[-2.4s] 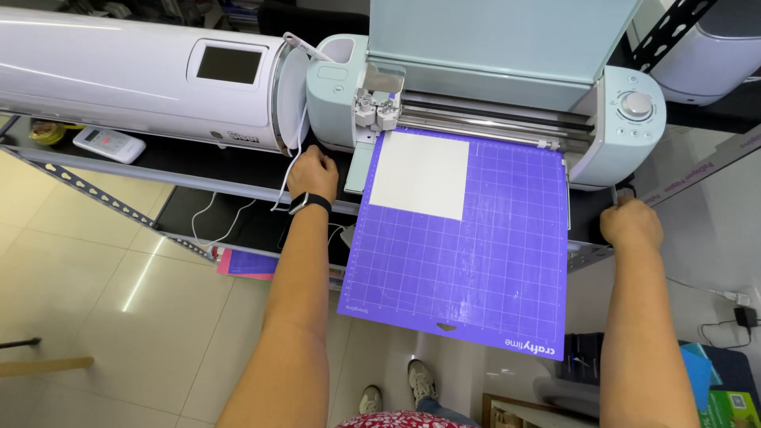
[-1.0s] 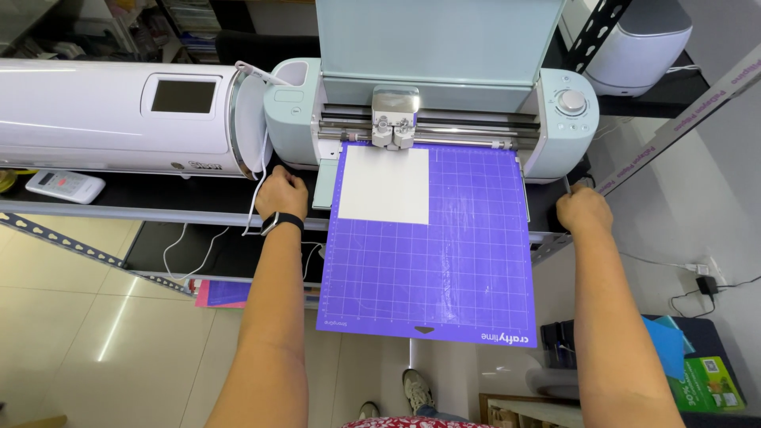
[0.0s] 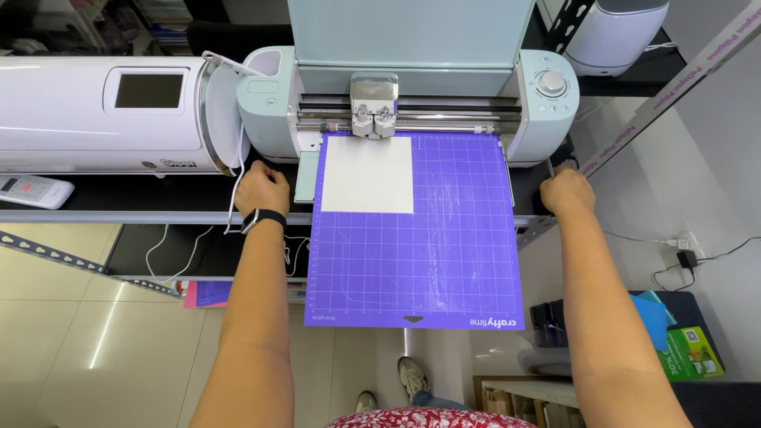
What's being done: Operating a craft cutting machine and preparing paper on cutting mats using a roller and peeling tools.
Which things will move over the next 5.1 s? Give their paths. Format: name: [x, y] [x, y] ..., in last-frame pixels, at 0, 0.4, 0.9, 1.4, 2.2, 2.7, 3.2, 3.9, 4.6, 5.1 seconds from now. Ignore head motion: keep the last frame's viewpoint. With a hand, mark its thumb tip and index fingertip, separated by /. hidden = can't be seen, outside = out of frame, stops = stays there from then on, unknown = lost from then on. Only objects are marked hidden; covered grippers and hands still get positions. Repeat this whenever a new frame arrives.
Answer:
right hand: [557, 182]/[557, 176] [564, 175]/[583, 143] [540, 155]/[555, 111] [540, 170]/[554, 170] [542, 170]/[555, 169] [549, 175]/[557, 172] [552, 182]/[558, 173] [552, 182]/[558, 171] [535, 170]/[556, 172] [525, 170]/[556, 171]

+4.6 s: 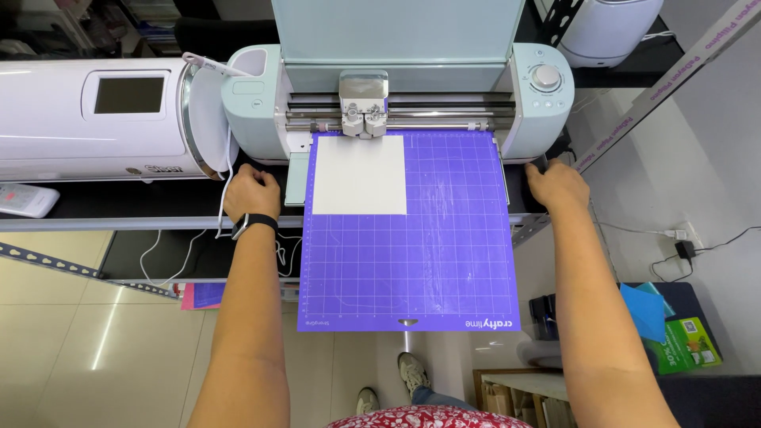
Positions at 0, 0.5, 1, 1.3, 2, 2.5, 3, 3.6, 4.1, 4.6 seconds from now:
right hand: [530, 165]/[551, 167] [519, 166]/[551, 165] [526, 165]/[551, 165] [526, 166]/[551, 165] [527, 166]/[552, 164] [532, 167]/[553, 167] [545, 169]/[555, 165] [552, 173]/[557, 165] [545, 171]/[556, 165] [544, 172]/[556, 166]

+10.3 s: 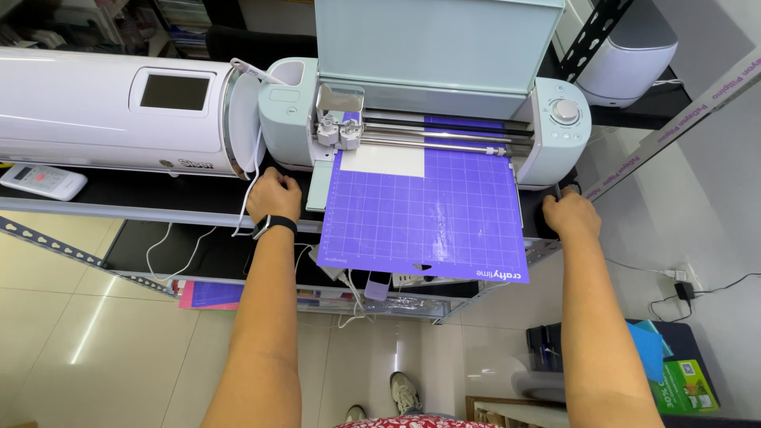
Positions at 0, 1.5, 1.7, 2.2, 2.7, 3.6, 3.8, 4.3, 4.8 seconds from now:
right hand: [554, 198]/[565, 195] [556, 190]/[568, 187] [555, 193]/[567, 190] [553, 189]/[565, 185] [553, 187]/[565, 184] [553, 185]/[565, 183] [553, 187]/[565, 184] [552, 188]/[564, 185] [551, 184]/[571, 167]

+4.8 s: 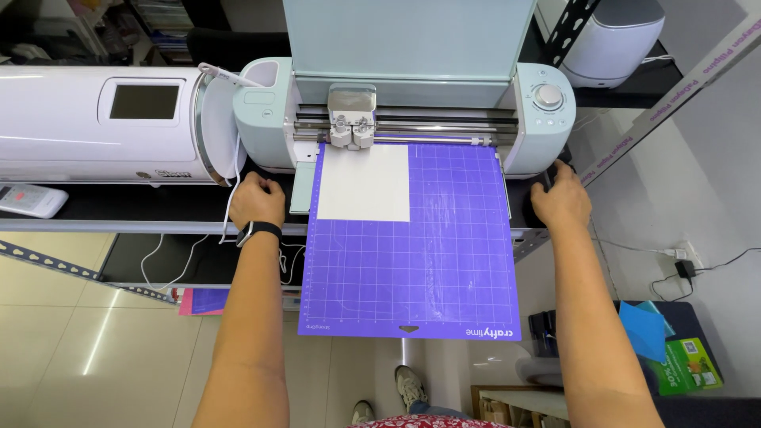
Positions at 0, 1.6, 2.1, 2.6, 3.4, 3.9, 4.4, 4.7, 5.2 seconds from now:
purple cutting mat: [409, 237] [409, 237] [409, 237] [409, 237] [503, 343] outside outside outside outside
white square paper sheet: [364, 182] [364, 182] [364, 182] [364, 182] [473, 275] hidden hidden hidden hidden
right hand: [540, 184]/[559, 165] [528, 153]/[581, 101] [518, 163]/[538, 116] [519, 218]/[551, 188] outside/[600, 427] outside outside outside outside

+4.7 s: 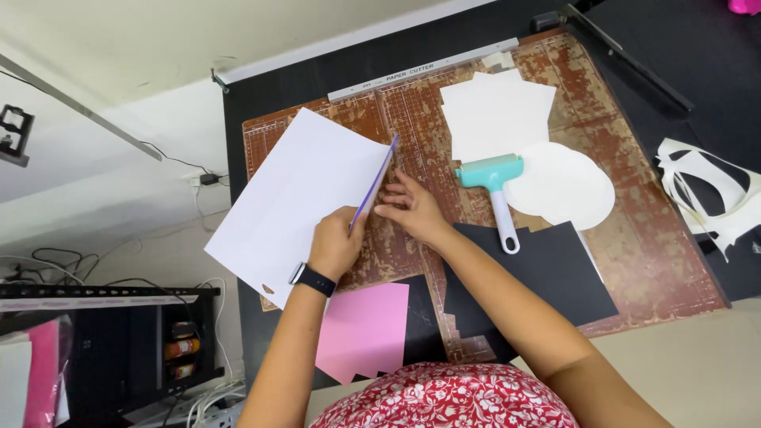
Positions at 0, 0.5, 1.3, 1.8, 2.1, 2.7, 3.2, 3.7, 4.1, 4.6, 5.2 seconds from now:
purple cutting mat: [300, 202] [300, 207] [285, 217] [287, 210] [312, 211] [292, 214] [288, 216] [299, 213] [281, 210] [143, 168] [328, 221]
white square paper sheet: hidden hidden [330, 181] [314, 178] [319, 178] [329, 178] [337, 178] [352, 187] [364, 194] [482, 154] [732, 186]
white paper circle: hidden [383, 195] [378, 197] [448, 180] [598, 177] [594, 194] stops
left hand: [364, 213]/[365, 213] [362, 218]/[365, 219] [333, 226]/[339, 230] [321, 226]/[331, 229] [382, 240]/[377, 223] [357, 255]/[349, 232] [352, 252]/[346, 232] [354, 241]/[361, 221] [313, 243]/[320, 223] [62, 275]/[62, 284] [253, 238]/[252, 224]
right hand: [378, 212]/[398, 170] [390, 197]/[418, 167] [393, 204]/[416, 177] [466, 201]/[492, 172] [606, 202]/[599, 194] [349, 252]/[356, 202] [344, 246]/[349, 202] [368, 221]/[369, 224] [376, 221]/[377, 225] [537, 165]/[541, 174] [748, 200]/[753, 198]

